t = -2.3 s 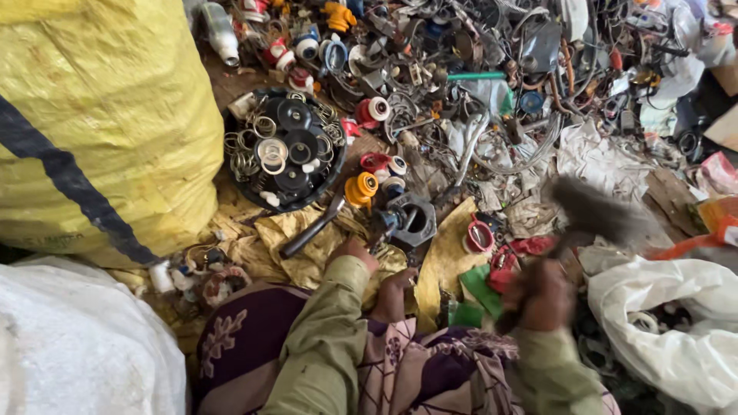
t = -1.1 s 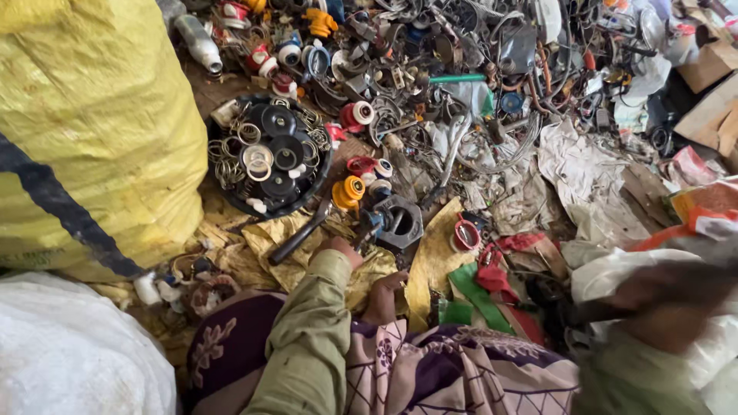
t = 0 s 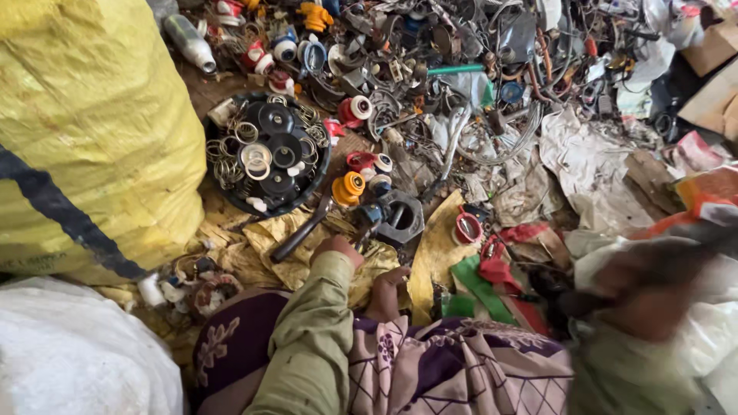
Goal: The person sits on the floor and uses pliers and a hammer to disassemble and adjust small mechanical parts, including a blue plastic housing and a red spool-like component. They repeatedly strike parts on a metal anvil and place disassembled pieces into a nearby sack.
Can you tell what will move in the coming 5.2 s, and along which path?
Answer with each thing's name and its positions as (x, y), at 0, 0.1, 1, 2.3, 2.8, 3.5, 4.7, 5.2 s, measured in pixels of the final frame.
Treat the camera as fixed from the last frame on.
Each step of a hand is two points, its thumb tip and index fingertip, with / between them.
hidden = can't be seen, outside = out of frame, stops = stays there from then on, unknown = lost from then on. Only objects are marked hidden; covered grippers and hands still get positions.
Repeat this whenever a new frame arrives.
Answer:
metal hammer: (669, 265) (691, 294) (556, 190) (466, 271) (458, 291) stops
red-handled pliers: (364, 237) (364, 237) (357, 233) (354, 234) (365, 244) (386, 248) (384, 250) (346, 234)
blue regulator housing: (370, 217) (370, 216) (366, 211) (366, 212) (380, 219) (390, 220) (388, 220) (357, 208)
left hand: (355, 255)/(345, 250) (357, 255)/(346, 250) (356, 257)/(343, 251) (345, 256)/(335, 252) (347, 261)/(344, 254) (406, 270)/(368, 259) (376, 262)/(363, 257) (340, 253)/(333, 255)
right hand: (682, 245)/(641, 270) outside/(718, 284) (551, 222)/(544, 247) (452, 290)/(458, 310) (447, 289)/(451, 298) (459, 284)/(462, 295) (460, 291)/(464, 303) (451, 291)/(456, 302)

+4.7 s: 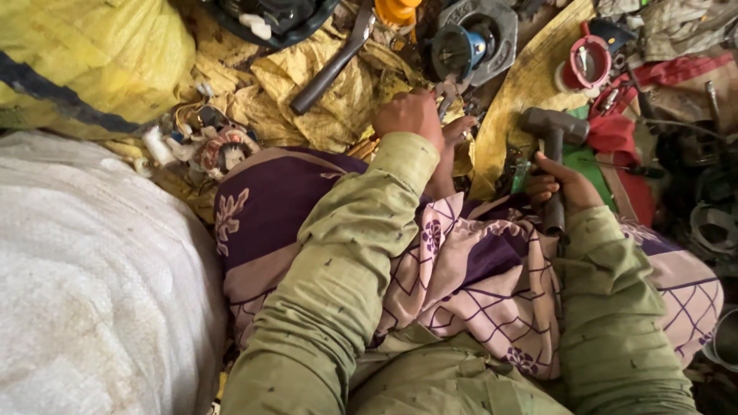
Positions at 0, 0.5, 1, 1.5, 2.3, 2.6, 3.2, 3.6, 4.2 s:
metal hammer: (552, 156) (569, 152) (585, 152) (671, 167) stops
red-handled pliers: (446, 97) (398, 71) (427, 66) (447, 138) (439, 146) (444, 146) (498, 125) (503, 121) (506, 120)
blue regulator housing: (458, 50) (415, 28) outside (530, 122) (513, 146) (521, 142) (540, 124) (548, 120) (550, 118)
left hand: (433, 114)/(417, 106) (389, 99)/(380, 100) (427, 99)/(430, 97) (431, 168)/(442, 150) (433, 151)/(432, 136) (416, 157)/(420, 142) (475, 144)/(476, 125) (475, 138)/(477, 121) (470, 134)/(473, 121)
right hand: (544, 155)/(545, 170) (531, 154)/(535, 169) (508, 146)/(548, 141) (551, 141)/(562, 102) (513, 165)/(553, 102) (511, 168)/(552, 118) (538, 141)/(542, 123) (546, 131)/(545, 120) (548, 133)/(548, 116)

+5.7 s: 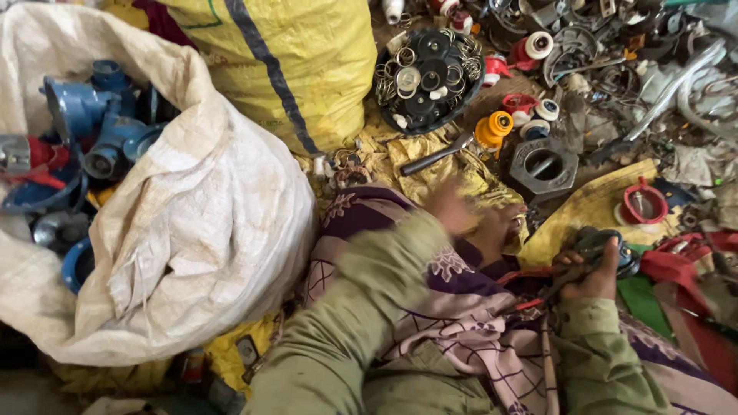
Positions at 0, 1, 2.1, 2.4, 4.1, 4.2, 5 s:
red-handled pliers: (551, 288) (551, 294) (541, 292) (542, 287) (537, 273) (535, 272) (531, 267)
blue regulator housing: (600, 250) (588, 249) (586, 249) (584, 246) (582, 238) (581, 239) (581, 229)
left hand: (483, 213)/(464, 174) (330, 167)/(327, 163) (373, 180)/(370, 176) (374, 175)/(373, 170) outside outside (513, 310)/(514, 251)
right hand: (618, 242)/(583, 238) (606, 243)/(574, 242) (598, 241)/(570, 239) (596, 239)/(571, 237) (591, 218)/(556, 225) (589, 221)/(556, 227) (601, 234)/(557, 220)

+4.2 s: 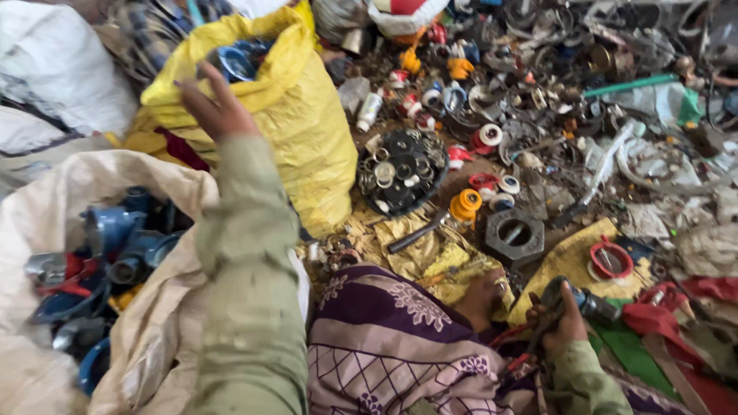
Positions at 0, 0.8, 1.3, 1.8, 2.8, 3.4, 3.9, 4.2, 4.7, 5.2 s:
red-handled pliers: (530, 337) (522, 331) (519, 324) (497, 293) (478, 258) (504, 285) (514, 299) (511, 314) stops
blue regulator housing: (565, 299) (559, 289) (576, 292) (599, 291) (562, 294) (572, 295) (571, 291) (548, 282) (552, 281) (544, 283)
left hand: (215, 72)/(197, 66) (513, 379)/(504, 317) (500, 344)/(506, 308) (492, 306)/(484, 293) (461, 272)/(471, 265) (486, 316)/(502, 268) (493, 337)/(498, 313) (491, 340)/(494, 318) (484, 326)/(495, 310) (480, 331)/(492, 312)
right hand: (567, 280)/(541, 289) (578, 291)/(536, 282) (589, 296)/(582, 289) (635, 301)/(590, 278) (593, 293)/(562, 276) (606, 298)/(578, 284) (614, 297)/(575, 280) (608, 298)/(566, 284) (603, 300)/(569, 285) (589, 302)/(574, 295)

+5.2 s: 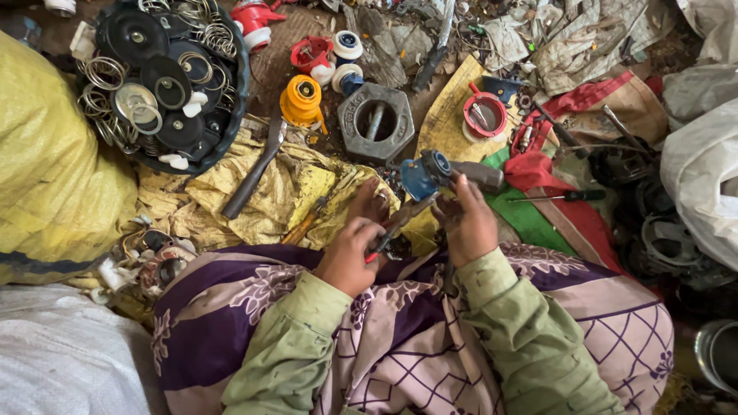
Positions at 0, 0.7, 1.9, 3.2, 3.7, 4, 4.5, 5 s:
red-handled pliers: (398, 224) (415, 235) (403, 225) (395, 219) stops
blue regulator housing: (426, 174) (450, 184) (445, 177) (439, 175) (437, 173) (437, 174) (445, 170) (449, 173)
left hand: (377, 260)/(383, 234) (393, 268)/(392, 246) (387, 255)/(385, 234) (389, 256)/(383, 215) (383, 253)/(385, 201) stops
right hand: (475, 179)/(457, 172) (491, 168)/(466, 161) (461, 177)/(456, 164) (455, 183)/(464, 154) (449, 186)/(462, 156) (447, 187)/(462, 159) (465, 184)/(464, 155) (482, 179)/(475, 154)

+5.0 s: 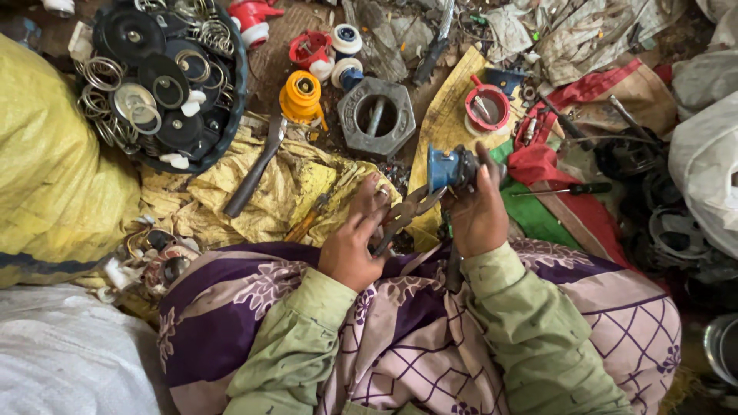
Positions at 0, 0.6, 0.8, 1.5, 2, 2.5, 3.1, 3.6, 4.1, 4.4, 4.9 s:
red-handled pliers: (400, 216) (400, 214) (398, 211) (400, 213) (403, 214) (406, 215) (408, 216) (410, 219) (419, 223) stops
blue regulator housing: (451, 168) (449, 166) (443, 161) (443, 165) (454, 166) (456, 168) (450, 170) (452, 173) (457, 180) stops
left hand: (387, 246)/(389, 201) (388, 248)/(385, 208) (387, 244)/(383, 204) (388, 247)/(383, 207) (385, 248)/(387, 205) (384, 239)/(387, 201) (379, 244)/(386, 205) (382, 252)/(387, 211) (383, 251)/(397, 211) stops
right hand: (484, 173)/(477, 148) (455, 176)/(465, 172) (481, 170)/(482, 170) (537, 173)/(485, 184) (524, 167)/(485, 165) (504, 166)/(471, 153) (484, 178)/(474, 158) (482, 177)/(475, 157) (498, 181)/(475, 163) stops

